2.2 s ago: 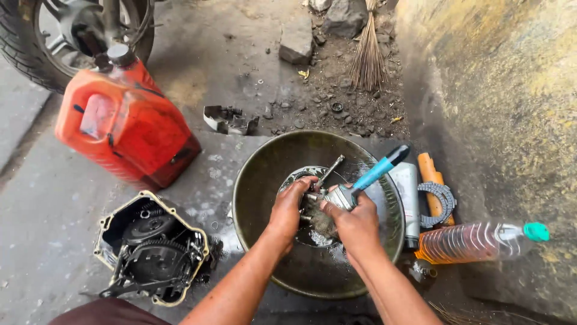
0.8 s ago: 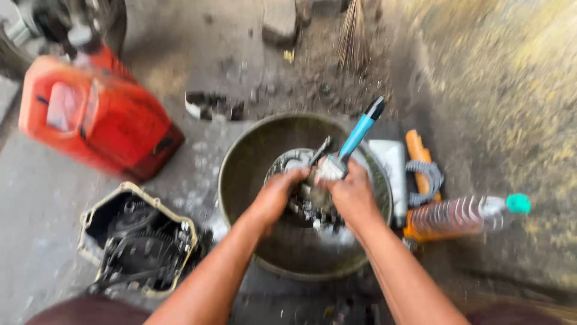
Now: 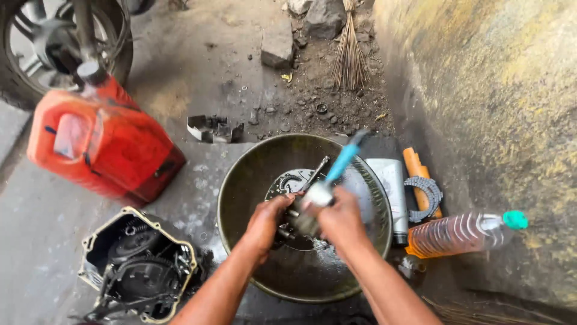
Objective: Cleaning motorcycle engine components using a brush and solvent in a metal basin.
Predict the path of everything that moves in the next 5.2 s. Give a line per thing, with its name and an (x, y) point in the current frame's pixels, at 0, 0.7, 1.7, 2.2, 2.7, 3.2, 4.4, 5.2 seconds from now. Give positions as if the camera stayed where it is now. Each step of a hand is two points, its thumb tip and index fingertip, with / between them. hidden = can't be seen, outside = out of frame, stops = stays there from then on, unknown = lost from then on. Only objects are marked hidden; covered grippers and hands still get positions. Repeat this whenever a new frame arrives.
paintbrush with blue handle: (328, 183) (360, 170) (298, 237) (287, 186) (301, 207) (301, 200) (263, 224) (280, 219)
round metal clutch hub: (292, 219) (309, 237) (254, 200) (267, 223) (272, 228) (275, 231) (257, 208) (262, 202)
left hand: (287, 197)/(304, 197) (316, 238)/(286, 208) (226, 177)/(258, 180) (265, 194)/(282, 204) (276, 205)/(290, 213) (276, 208)/(291, 214) (251, 188)/(266, 200) (251, 181)/(262, 184)
right hand: (301, 200)/(305, 186) (333, 183)/(345, 181) (296, 239)/(297, 231) (274, 206)/(282, 193) (279, 203)/(286, 192) (281, 213)/(286, 205) (262, 231)/(257, 218) (269, 226)/(269, 212)

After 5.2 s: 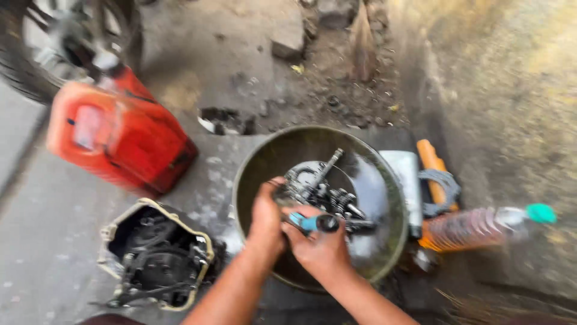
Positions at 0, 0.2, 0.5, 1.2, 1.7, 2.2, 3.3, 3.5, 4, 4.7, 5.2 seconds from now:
paintbrush with blue handle: (305, 221) (305, 219) (314, 232) (303, 238) (297, 235) (315, 232) (301, 232) (301, 230) (309, 229) (315, 220) (324, 233)
round metal clutch hub: (285, 203) (287, 203) (275, 199) (286, 217) (283, 207) (283, 203) (290, 208) (291, 204) (287, 208) (296, 215) (277, 205)
left hand: (273, 181)/(284, 185) (276, 183)/(289, 186) (248, 178)/(276, 173) (276, 193)/(287, 191) (268, 187)/(284, 184) (258, 182)/(278, 175) (282, 184)/(295, 177) (279, 184)/(292, 177) (273, 188)/(283, 184) (280, 196)/(291, 192) (250, 181)/(277, 179)
right hand: (294, 227)/(293, 214) (295, 227)/(297, 211) (317, 238)/(324, 228) (291, 239)/(284, 222) (297, 236)/(290, 219) (317, 227)/(304, 206) (295, 233)/(294, 216) (298, 233)/(298, 219) (297, 232)/(296, 215) (294, 225)/(296, 216) (327, 241)/(328, 231)

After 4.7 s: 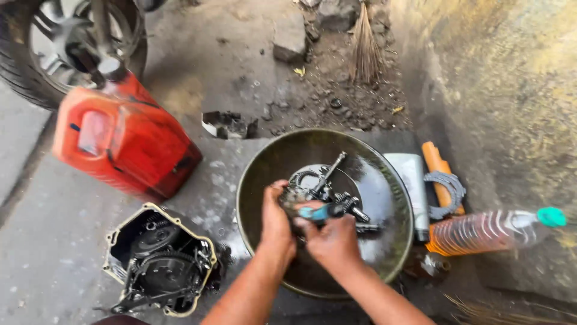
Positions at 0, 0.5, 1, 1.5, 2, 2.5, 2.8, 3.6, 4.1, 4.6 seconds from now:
paintbrush with blue handle: (312, 213) (321, 225) (302, 230) (301, 232) (310, 211) (316, 207) (302, 221) (324, 209) (320, 210) (313, 224)
round metal clutch hub: (292, 208) (273, 199) (278, 209) (280, 198) (293, 206) (295, 205) (278, 197) (295, 182) (292, 190) (286, 193)
left hand: (276, 190)/(287, 185) (245, 175)/(273, 172) (268, 186)/(286, 184) (266, 178)/(280, 176) (282, 177)/(292, 172) (277, 187)/(289, 179) (263, 181)/(275, 171) (266, 171)/(293, 170) (270, 162)/(300, 175) (270, 166)/(283, 167)
right hand: (290, 219)/(292, 209) (324, 233)/(325, 224) (294, 238)/(287, 222) (302, 238)/(292, 220) (291, 228)/(293, 214) (298, 221)/(298, 208) (289, 222)/(291, 207) (312, 211)/(307, 196) (303, 222)/(300, 208) (312, 227)/(301, 206)

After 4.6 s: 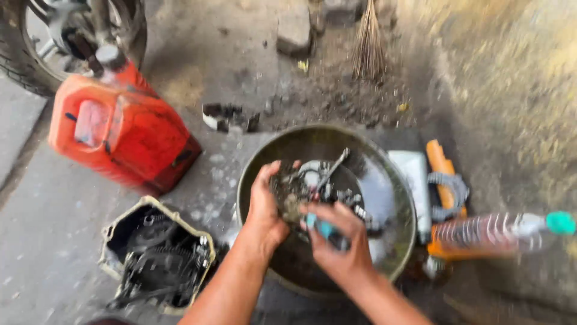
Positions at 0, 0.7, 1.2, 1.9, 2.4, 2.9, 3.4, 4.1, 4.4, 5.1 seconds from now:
paintbrush with blue handle: (316, 224) (302, 226) (327, 208) (326, 226) (317, 207) (341, 209) (339, 193) (300, 238) stops
round metal clutch hub: (288, 191) (287, 202) (300, 211) (278, 198) (292, 205) (302, 206) (295, 206) (288, 203) (282, 192) (282, 191)
grimy translucent squirt bottle: (435, 268) (435, 268) (435, 268) (435, 268) (435, 268) (435, 268) (435, 268) (435, 268) (419, 274) outside
left hand: (273, 164)/(286, 164) (276, 177)/(286, 174) (284, 186)/(300, 185) (254, 173)/(284, 165) (280, 182)/(294, 182) (291, 187)/(297, 181) (286, 176)/(309, 183) (294, 173)/(303, 187) (289, 155)/(296, 165) (266, 155)/(286, 169)
right hand: (315, 227)/(304, 205) (302, 222)/(301, 207) (299, 217)/(307, 206) (323, 240)/(323, 218) (291, 223)/(292, 206) (307, 208)/(314, 195) (321, 202)/(322, 190) (357, 233)/(349, 208) (417, 281)/(434, 238) outside

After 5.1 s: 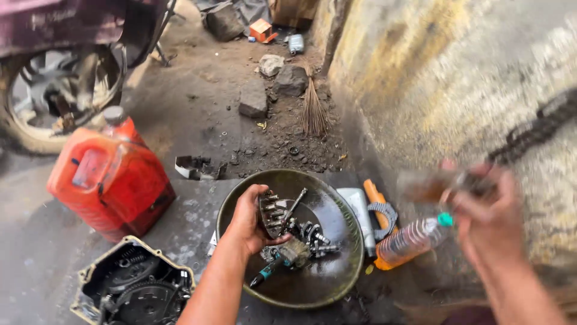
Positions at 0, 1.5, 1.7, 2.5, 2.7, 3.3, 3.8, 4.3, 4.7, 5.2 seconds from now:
round metal clutch hub: (272, 214) (274, 214) (273, 212) (287, 218) (289, 214) (294, 217) (294, 209) (295, 201) (304, 201) (310, 197)
grimy translucent squirt bottle: (442, 187) (391, 271) (385, 271) (402, 267) (409, 261) (415, 264) (430, 258) (429, 263) (437, 260) (433, 258)
left hand: (261, 186)/(275, 197) (278, 185)/(288, 200) (277, 180)/(287, 206) (292, 190)/(296, 203) (292, 187)/(302, 206) (297, 185)/(307, 208) (291, 180)/(306, 197) (301, 203)/(309, 187) (297, 221)/(320, 192) (306, 169)/(328, 183)
right hand: (457, 189)/(478, 167) (322, 287)/(310, 259) (320, 283)/(307, 256) (329, 262)/(319, 240) (335, 254)/(322, 231) (334, 260)/(322, 233) (347, 252)/(332, 225) (339, 259)/(321, 231) (343, 250)/(324, 225) (341, 248)/(326, 224)

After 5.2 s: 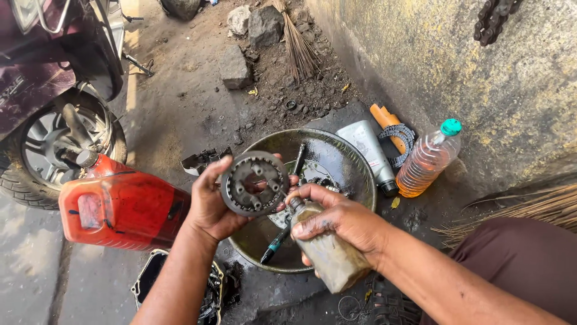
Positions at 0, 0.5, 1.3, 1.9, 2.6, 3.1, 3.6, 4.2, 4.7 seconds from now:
round metal clutch hub: (255, 183) (263, 188) (281, 192) (278, 174) (269, 177) (267, 176) (269, 187) (263, 181) (260, 185)
grimy translucent squirt bottle: (328, 246) (313, 272) (333, 259) (332, 245) (321, 258) (335, 238) (320, 263) (324, 282) (321, 283)
left hand: (230, 158)/(279, 156) (251, 153)/(275, 169) (277, 176)/(264, 177) (252, 156)/(285, 172) (243, 161)/(273, 171) (238, 159)/(273, 164) (233, 152)/(271, 150) (226, 154)/(278, 164) (219, 158)/(275, 163)
right hand: (298, 229)/(287, 203) (284, 256)/(270, 226) (302, 243)/(292, 219) (300, 226)/(297, 195) (293, 246)/(281, 212) (306, 220)/(295, 188) (301, 252)/(284, 215) (299, 277)/(283, 242) (297, 280)/(284, 245)

